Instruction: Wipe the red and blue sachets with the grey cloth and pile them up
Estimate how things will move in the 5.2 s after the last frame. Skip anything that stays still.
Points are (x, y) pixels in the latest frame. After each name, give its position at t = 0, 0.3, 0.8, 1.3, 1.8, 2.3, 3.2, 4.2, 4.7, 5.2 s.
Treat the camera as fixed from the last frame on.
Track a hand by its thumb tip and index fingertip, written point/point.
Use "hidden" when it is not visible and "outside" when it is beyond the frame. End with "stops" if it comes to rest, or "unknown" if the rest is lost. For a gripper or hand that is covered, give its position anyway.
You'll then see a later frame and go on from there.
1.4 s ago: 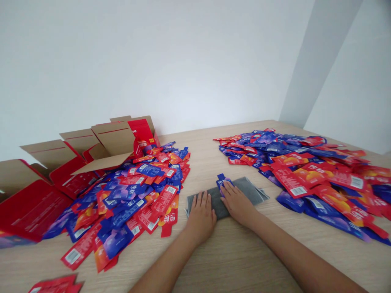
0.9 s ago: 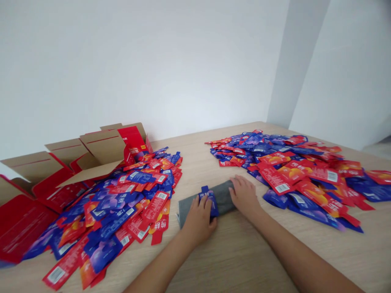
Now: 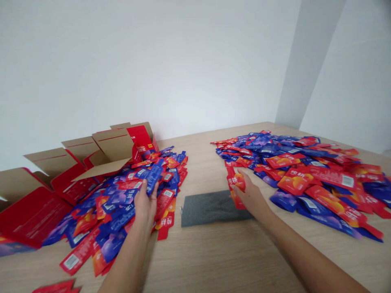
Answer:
red sachet: (236, 187) (221, 206) (221, 202) (221, 196) (226, 194) (217, 197) (226, 198) (222, 196) (219, 191) (197, 187)
red sachet: hidden hidden hidden hidden hidden hidden hidden hidden (271, 172) (217, 191)
left hand: (144, 181)/(146, 179) (194, 194)/(196, 190) (212, 209)/(210, 197) (209, 210)/(207, 197) (206, 209)/(204, 196) (206, 209)/(204, 197) (206, 208)/(205, 196) (221, 215)/(218, 194) (224, 206)/(228, 198) (193, 188)/(199, 187)
right hand: (234, 184)/(237, 170) (219, 200)/(222, 181) (219, 205)/(215, 194) (225, 196)/(217, 183) (224, 205)/(221, 193) (218, 205)/(211, 196) (229, 200)/(223, 191) (266, 180)/(278, 173) (275, 175)/(267, 168) (227, 205)/(210, 195)

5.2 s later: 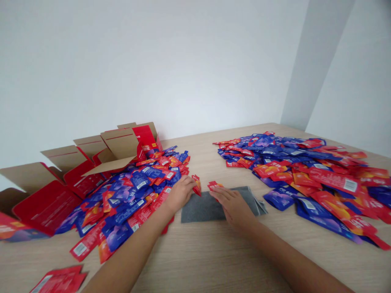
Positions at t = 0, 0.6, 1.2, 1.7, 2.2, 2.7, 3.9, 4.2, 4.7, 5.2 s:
red sachet: (196, 185) (186, 184) (170, 184) stops
red sachet: (216, 190) (212, 200) (214, 199) (227, 190) (215, 198) (218, 202) (208, 199) (214, 196) (220, 198) (198, 175)
red sachet: hidden (240, 177) (240, 177) (240, 177) (240, 177) (240, 177) (240, 177) (240, 177) (240, 177) (230, 173)
left hand: (193, 186)/(199, 186) (184, 195)/(190, 182) (207, 206)/(205, 193) (207, 206)/(204, 194) (207, 206)/(205, 194) (206, 206)/(204, 194) (202, 209)/(202, 193) (204, 207)/(204, 192) (217, 212)/(216, 192) (191, 178)/(198, 172)
right hand: (225, 204)/(209, 193) (209, 218)/(205, 203) (212, 214)/(210, 201) (233, 200)/(225, 185) (215, 214)/(208, 202) (218, 222)/(212, 208) (210, 216)/(204, 205) (220, 195)/(214, 190) (235, 189)/(235, 183) (236, 185)/(231, 175)

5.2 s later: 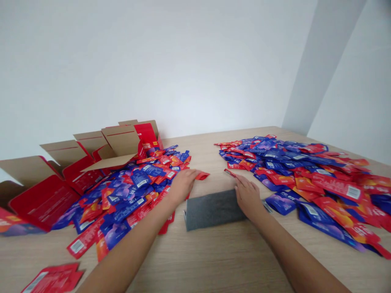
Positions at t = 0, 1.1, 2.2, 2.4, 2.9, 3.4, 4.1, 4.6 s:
red sachet: (232, 174) (220, 194) (218, 194) (221, 195) (220, 200) (216, 210) (222, 204) (216, 186)
left hand: (193, 178)/(200, 172) (205, 202)/(206, 193) (205, 202)/(206, 193) (205, 203)/(206, 193) (221, 223)/(224, 202) (214, 187)/(214, 193) (230, 213)/(223, 196) (214, 188)/(216, 182)
right hand: (238, 187)/(233, 177) (220, 207)/(216, 198) (221, 207)/(212, 200) (221, 202)/(216, 197) (228, 195)/(222, 189) (230, 189)/(225, 186) (229, 189)/(223, 187) (229, 187)/(222, 193)

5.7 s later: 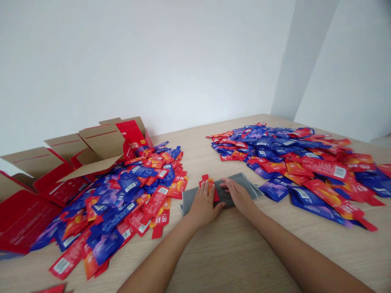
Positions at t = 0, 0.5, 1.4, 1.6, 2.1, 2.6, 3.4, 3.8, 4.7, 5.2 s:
red sachet: (210, 190) (183, 167) hidden hidden hidden hidden hidden hidden hidden hidden
red sachet: hidden hidden hidden hidden hidden hidden (222, 184) (221, 189) (215, 189) (215, 206)
left hand: (223, 204)/(214, 186) (175, 177)/(183, 166) unknown
right hand: (227, 180)/(220, 180) (225, 181)/(218, 182) (244, 173)/(246, 164) (251, 168)/(255, 159) (260, 167)/(261, 162) (268, 163)/(271, 162) (219, 198)/(212, 191) (216, 208)/(207, 196) (213, 193)/(210, 184) (206, 193)/(200, 184)

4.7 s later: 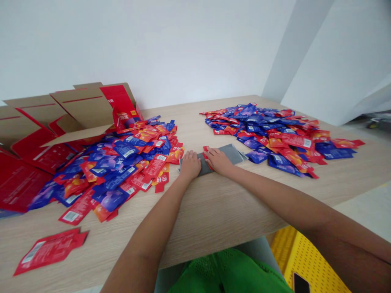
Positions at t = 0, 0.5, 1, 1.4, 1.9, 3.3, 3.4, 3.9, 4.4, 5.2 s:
red sachet: (208, 156) (209, 167) (218, 168) (207, 154) (207, 148) hidden hidden hidden hidden hidden
red sachet: hidden hidden hidden hidden hidden hidden hidden (226, 129) (212, 145) (215, 156)
right hand: (207, 159)/(204, 153) (202, 158)/(197, 151) (210, 161)/(207, 155) (205, 157)/(203, 150) (213, 153)/(204, 145) unknown

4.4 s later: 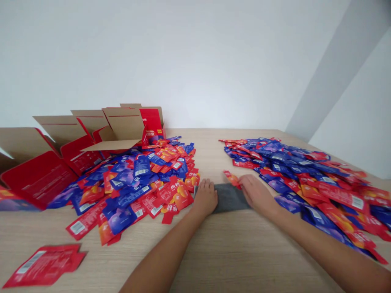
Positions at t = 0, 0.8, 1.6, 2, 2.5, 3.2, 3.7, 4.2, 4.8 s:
red sachet: (233, 180) (235, 193) (224, 191) (227, 186) (237, 185) (224, 182) (218, 179) (136, 159) (136, 159)
right hand: (243, 187)/(236, 184) (247, 205)/(232, 194) (225, 209)/(218, 195) (225, 201)/(220, 188) (244, 203)/(232, 195) (225, 195)/(220, 184) (219, 174)/(216, 170) (188, 168)/(186, 164) (263, 176)/(264, 168)

